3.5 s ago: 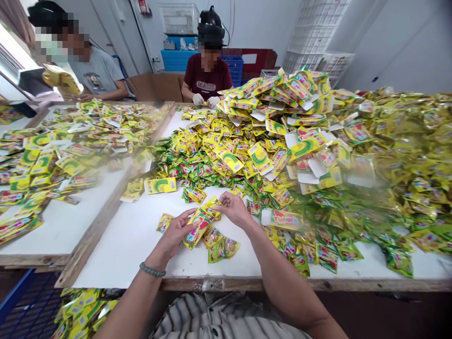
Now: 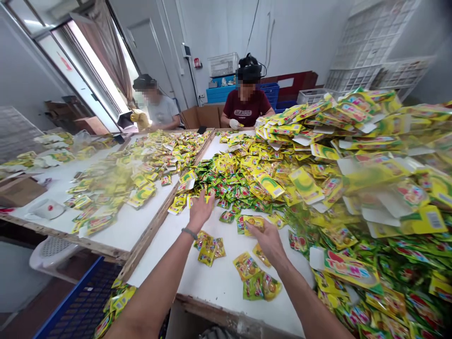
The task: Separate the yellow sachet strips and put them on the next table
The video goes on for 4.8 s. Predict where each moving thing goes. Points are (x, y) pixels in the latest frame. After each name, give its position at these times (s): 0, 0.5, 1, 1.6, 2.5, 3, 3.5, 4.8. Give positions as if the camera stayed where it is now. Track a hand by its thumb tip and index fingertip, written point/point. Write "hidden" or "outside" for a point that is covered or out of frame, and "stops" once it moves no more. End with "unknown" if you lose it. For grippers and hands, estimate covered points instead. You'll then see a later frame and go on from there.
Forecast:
yellow sachet carton: (200, 201) (216, 225) (235, 249) (233, 243) (232, 232) (155, 191) hidden hidden
yellow sachet carton: (269, 186) (269, 186) (269, 186) (269, 186) (269, 186) (266, 185) (225, 231) (229, 252)
left hand: (219, 199)/(213, 197) (220, 222)/(215, 215) (237, 241)/(233, 235) (234, 234)/(232, 227) (237, 237)/(235, 226) (182, 196)/(167, 189) (230, 231)/(226, 225) (234, 244)/(235, 236)
right hand: (245, 223)/(245, 221) (249, 220)/(250, 218) (245, 237)/(244, 234) (244, 229)/(241, 229) (236, 234)/(238, 220) (262, 196)/(269, 180) (238, 240)/(240, 239) (248, 236)/(245, 234)

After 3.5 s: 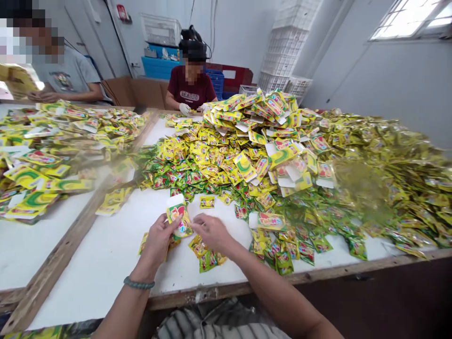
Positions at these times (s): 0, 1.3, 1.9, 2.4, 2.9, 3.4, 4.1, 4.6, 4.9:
yellow sachet carton: (179, 218) (185, 237) (157, 244) (161, 249) (164, 251) (164, 255) (168, 253) (167, 265) (124, 237)
bunch of yellow and green sachets: hidden hidden (182, 208) (195, 210) (201, 212) (186, 228) (184, 232) hidden hidden
left hand: (184, 216)/(180, 212) (189, 228)/(190, 221) (161, 235)/(159, 227) (166, 238)/(166, 230) (169, 240)/(168, 232) (172, 243)/(176, 232) (177, 243)/(178, 231) (183, 248)/(184, 240) (127, 219)/(124, 218)
right hand: (193, 223)/(195, 222) (202, 217)/(199, 216) (186, 210)/(179, 212) (194, 220)/(195, 215) (198, 222)/(199, 217) (184, 230)/(188, 231) (184, 233)/(183, 231) (177, 252)/(175, 234) (211, 220)/(210, 215)

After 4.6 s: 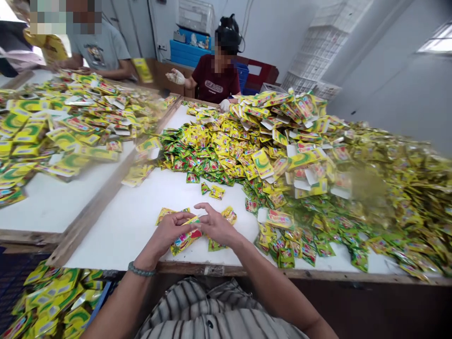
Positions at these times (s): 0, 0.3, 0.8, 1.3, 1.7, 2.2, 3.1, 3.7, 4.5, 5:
yellow sachet carton: (186, 235) (150, 205) hidden hidden hidden hidden hidden hidden hidden hidden
bunch of yellow and green sachets: (216, 242) (216, 242) (229, 236) (225, 218) (223, 222) (249, 233) (235, 224) (226, 211) hidden hidden
yellow sachet carton: hidden hidden hidden hidden hidden hidden (219, 204) (210, 231) (198, 245) (192, 242)
left hand: (200, 225)/(199, 219) (155, 190)/(149, 190) (223, 241)/(225, 237) (221, 215)/(216, 209) (217, 219)/(221, 216) (250, 230)/(246, 218) (221, 201)/(213, 203) (217, 222)/(210, 216) (205, 237)/(201, 227) (193, 234)/(191, 227)
right hand: (194, 227)/(193, 212) (227, 206)/(225, 201) (231, 214)/(236, 214) (233, 213)/(236, 212) (226, 221)/(228, 219) (247, 234)/(246, 234) (236, 222)/(237, 224) (225, 214)/(225, 215) (209, 223)/(206, 226) (200, 224)/(195, 211)

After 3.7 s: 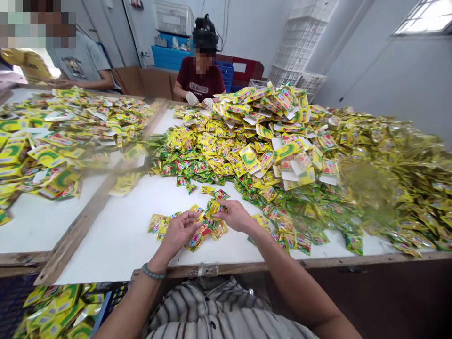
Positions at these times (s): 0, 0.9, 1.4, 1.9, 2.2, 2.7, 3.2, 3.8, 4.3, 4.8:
yellow sachet carton: (198, 234) (187, 249) (181, 246) hidden hidden hidden hidden hidden hidden hidden
bunch of green and yellow sachets: hidden (212, 204) (212, 204) (220, 197) (219, 199) (224, 197) (235, 192) (223, 198) (222, 199) (222, 195)
yellow sachet carton: hidden hidden hidden hidden hidden hidden hidden hidden (137, 154) (143, 171)
left hand: (205, 223)/(199, 218) (193, 240)/(190, 230) (182, 239)/(180, 231) unknown
right hand: (213, 214)/(213, 215) (198, 225)/(195, 228) (187, 228)/(182, 215) (220, 196)/(224, 196) (217, 201)/(220, 197) (221, 196)/(222, 199) (229, 191)/(229, 191) (221, 197)/(221, 197) (218, 198)/(219, 201) (219, 194)/(221, 196)

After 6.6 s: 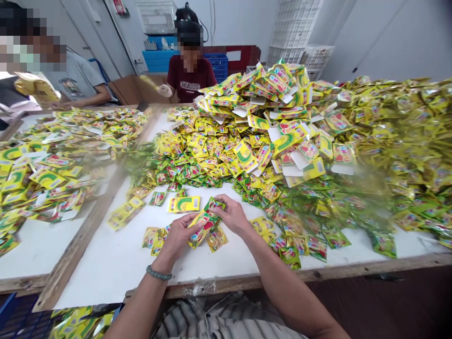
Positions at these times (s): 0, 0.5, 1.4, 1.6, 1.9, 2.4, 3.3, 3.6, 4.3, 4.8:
yellow sachet carton: (201, 228) (200, 226) (66, 191) hidden hidden hidden hidden hidden hidden hidden
yellow sachet carton: (184, 204) (184, 204) (184, 204) (184, 204) (184, 204) (184, 204) (184, 204) (190, 203) (51, 210) (51, 210)
bunch of yellow and green sachets: hidden hidden (213, 231) (214, 230) (215, 225) (212, 218) (207, 220) (217, 208) (221, 207) (216, 207)
left hand: (206, 223)/(206, 214) (205, 220)/(204, 212) (89, 184)/(49, 185) (147, 203)/(139, 202) (207, 218)/(204, 214) (207, 217)/(198, 213) (207, 217)/(200, 213) (199, 199)/(192, 192) (169, 213)/(170, 199) (150, 212)/(146, 200)
right hand: (211, 209)/(212, 203) (209, 209)/(208, 207) (215, 214)/(217, 215) (214, 241)/(212, 231) (219, 236)/(218, 231) (215, 212)/(217, 209) (206, 218)/(208, 211) (213, 206)/(215, 204) (217, 201)/(219, 201) (214, 204)/(213, 200)

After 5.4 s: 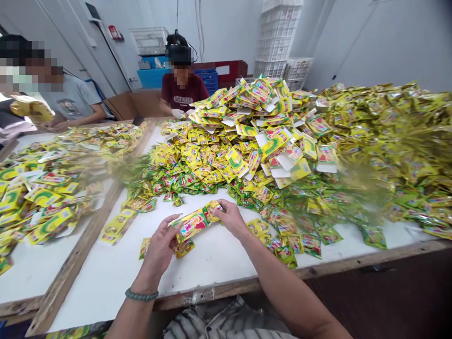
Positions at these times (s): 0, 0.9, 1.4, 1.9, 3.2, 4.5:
bunch of yellow and green sachets: (213, 211) (213, 207) (204, 216) hidden hidden hidden
yellow sachet carton: (190, 225) (197, 236) (195, 239) (196, 235) (170, 235) hidden
yellow sachet carton: (117, 227) (117, 227) (117, 227) (117, 227) (117, 227) (178, 221)
left hand: (182, 223)/(181, 216) (198, 231)/(196, 226) (200, 230)/(200, 225) (201, 232)/(201, 221) (155, 211)/(152, 213) (192, 238)/(189, 235)
right hand: (208, 210)/(209, 207) (212, 205)/(218, 204) (203, 217)/(207, 215) (205, 216)/(206, 219) (206, 212)/(202, 217) (208, 220)/(209, 222)

